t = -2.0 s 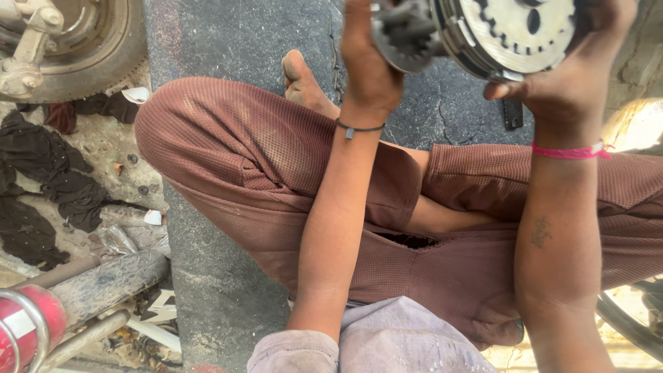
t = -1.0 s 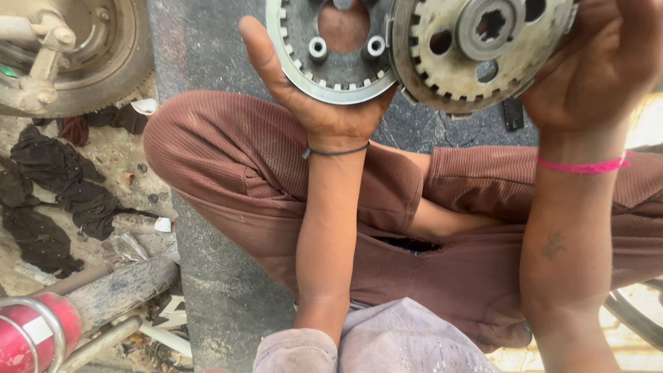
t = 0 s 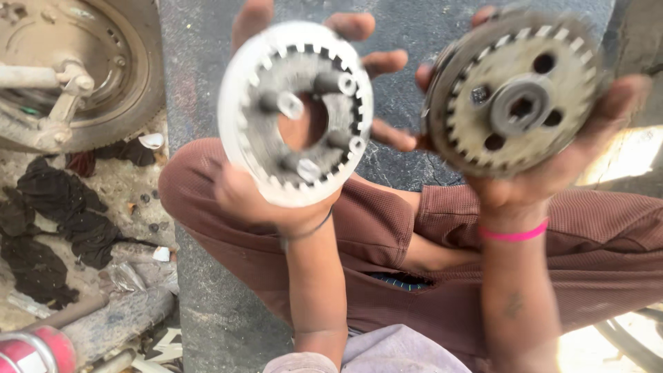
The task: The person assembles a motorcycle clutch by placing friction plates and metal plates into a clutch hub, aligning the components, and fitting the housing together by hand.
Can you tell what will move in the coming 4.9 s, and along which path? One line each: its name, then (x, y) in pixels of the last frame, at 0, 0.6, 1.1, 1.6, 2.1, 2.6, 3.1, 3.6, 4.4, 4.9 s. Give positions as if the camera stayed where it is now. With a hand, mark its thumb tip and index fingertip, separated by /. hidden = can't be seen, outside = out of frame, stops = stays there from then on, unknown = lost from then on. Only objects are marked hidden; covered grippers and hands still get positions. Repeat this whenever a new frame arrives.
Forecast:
silver pressure plate with four posts: (296, 114) (420, 166) (451, 169) (454, 158) (387, 129) (433, 134) (450, 126) (477, 127) (452, 123) (448, 144)
splined metal clutch hub: (518, 102) (485, 158) (476, 164) (472, 159) (455, 148) (465, 150) hidden hidden hidden hidden
stack of clutch friction plates: (508, 91) (503, 156) (499, 165) (473, 162) (404, 139) (448, 142) (484, 144) (479, 146) (470, 149) (462, 156)
left hand: (201, 72)/outside (433, 237)/(417, 99) (481, 217)/(446, 112) (453, 152)/(453, 89) (374, 102)/(428, 96) (402, 111)/(448, 87) (445, 139)/(417, 90) (509, 131)/(475, 87) (472, 155)/(471, 100) (500, 128)/(490, 71)
right hand: (642, 86)/(522, 33) (601, 193)/(553, 104) (566, 205)/(537, 111) (510, 189)/(487, 113) (457, 179)/(445, 104) (509, 143)/(472, 86) (523, 124)/(455, 84) (516, 120)/(440, 77) (495, 129)/(440, 125) (494, 115)/(434, 112)

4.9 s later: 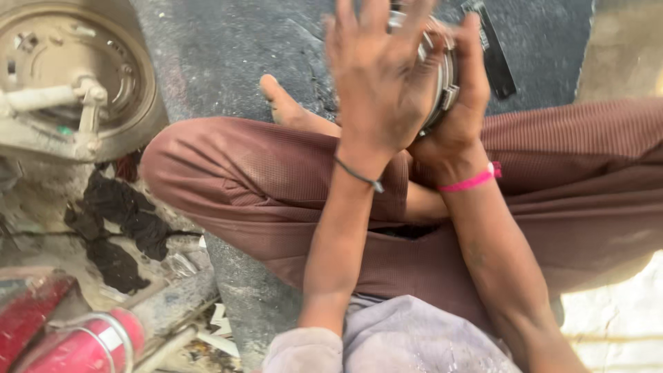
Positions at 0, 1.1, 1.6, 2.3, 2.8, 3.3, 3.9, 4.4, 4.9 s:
silver pressure plate with four posts: (427, 67) (426, 48) (417, 50) (423, 54) (472, 49) (481, 55) (432, 41) (398, 49) (384, 49)
splined metal clutch hub: hidden (476, 44) (449, 57) (459, 48) (461, 62) (469, 67) (493, 31) (406, 38) (377, 21)
stack of clutch friction plates: (445, 78) (484, 37) (475, 53) (476, 45) (506, 36) (509, 34) (466, 36) (374, 57) (375, 42)
left hand: (474, 26)/outside (459, 129)/outside (437, 152)/outside (434, 163)/outside (495, 160)/outside (491, 151)/outside (342, 46)/outside (324, 37)/outside (319, 36)/(381, 12)
right hand: (482, 19)/(409, 34) (548, 12)/outside (562, 65)/outside (583, 52)/outside (586, 15)/outside (597, 17)/outside (445, 94)/outside (533, 55)/outside (380, 95)/(388, 34)

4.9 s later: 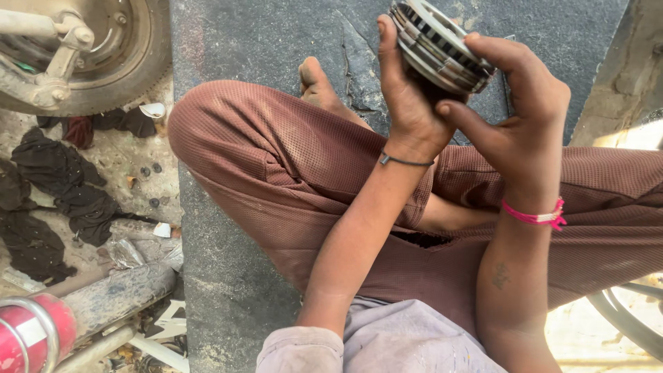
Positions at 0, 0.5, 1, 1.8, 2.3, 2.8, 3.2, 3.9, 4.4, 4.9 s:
silver pressure plate with four posts: (435, 62) (438, 56) (481, 62) (459, 53) (460, 45) (454, 65) (475, 86) (458, 89) (479, 82) (477, 81)
splined metal clutch hub: (448, 33) (450, 25) (503, 0) (459, 56) (492, 23) (469, 61) (496, 86) (535, 84) (593, 77) (653, 104)
stack of clutch friction plates: (439, 52) (438, 47) (497, 23) (452, 42) (477, 34) (428, 61) (446, 82) (462, 84) (480, 80) (477, 81)
left hand: (377, 34)/(440, 28) (374, 43)/(447, 12) (442, 58)/(443, 1) (444, 16)/(424, 43) (386, 25)/outside (378, 28)/outside (421, 40)/(508, 2) (420, 49)/(511, 8) stops
right hand: (440, 101)/(472, 45) (448, 81)/(492, 39) (512, 98)/(561, 26) (504, 56)/(495, 36) (472, 76)/(528, 41) (436, 147)/(504, 21) (446, 147)/(536, 17) (476, 147)/(609, 22) (540, 145)/outside outside/(632, 42)

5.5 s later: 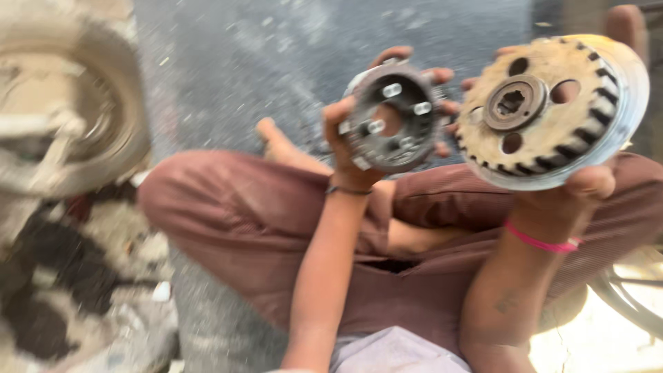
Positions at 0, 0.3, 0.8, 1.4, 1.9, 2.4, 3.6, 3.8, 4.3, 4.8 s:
silver pressure plate with four posts: (392, 117) (406, 125) (391, 128) (401, 132) (400, 130) (384, 121) (387, 115) (365, 106) (361, 105) (378, 112)
splined metal clutch hub: (544, 112) (451, 121) (424, 128) (419, 129) (413, 125) (415, 112) (510, 75) (468, 84) hidden hidden
stack of clutch friction plates: (392, 116) (404, 125) (387, 119) (380, 125) (377, 124) (393, 118) (387, 115) (368, 108) (360, 105) (378, 112)
left hand: (340, 106)/(401, 59) (378, 113)/(425, 67) (360, 115)/(414, 68) (356, 115)/(418, 77) (353, 107)/(412, 75) (386, 95)/(409, 67) (341, 106)/(397, 49) (310, 102)/(363, 41) (333, 95)/(349, 46) (339, 102)/(380, 43)
right hand: (576, 191)/(609, 37) (423, 186)/(499, 58) (382, 178)/(462, 74) (380, 179)/(437, 75) (380, 180)/(423, 72) (402, 173)/(431, 60) (448, 144)/(522, 57) (430, 110)/(488, 46) (378, 122)/(388, 88) (373, 182)/(432, 61)

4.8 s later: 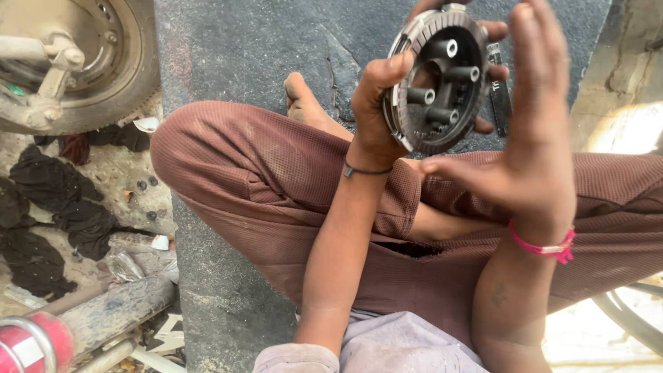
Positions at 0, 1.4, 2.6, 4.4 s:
silver pressure plate with four posts: (435, 81) (419, 64) (357, 39) (361, 37)
stack of clutch friction plates: (435, 81) (603, 92) (540, 67) (596, 23)
left hand: (395, 63)/outside (359, 40)/(441, 19) (394, 11)/outside (377, 29)/outside
right hand: (418, 162)/(528, 24) (654, 164)/(596, 20) (642, 91)/(575, 33) (470, 48)/(497, 10)

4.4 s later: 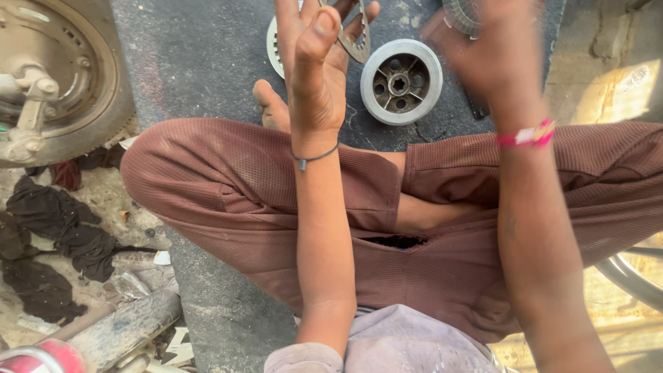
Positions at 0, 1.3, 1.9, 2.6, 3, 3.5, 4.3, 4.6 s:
splined metal clutch hub: (401, 82) (435, 29) (437, 31) (444, 31) (445, 34) (444, 37) stops
thin toothed steel clutch ring: (347, 23) (433, 30) (436, 32) (442, 34) (444, 36) (444, 39) (447, 39) (449, 40)
left hand: (328, 25)/outside (450, 94)/outside (473, 84)/outside (463, 89)/outside (460, 92)/outside (458, 95)/outside (478, 92)/outside (480, 93)/outside
right hand: (435, 31)/outside outside (527, 1)/(450, 5) (532, 4)/(455, 8) (533, 9)/(458, 9) (533, 8)/(458, 7) (534, 12)/(475, 2) (535, 11)/outside

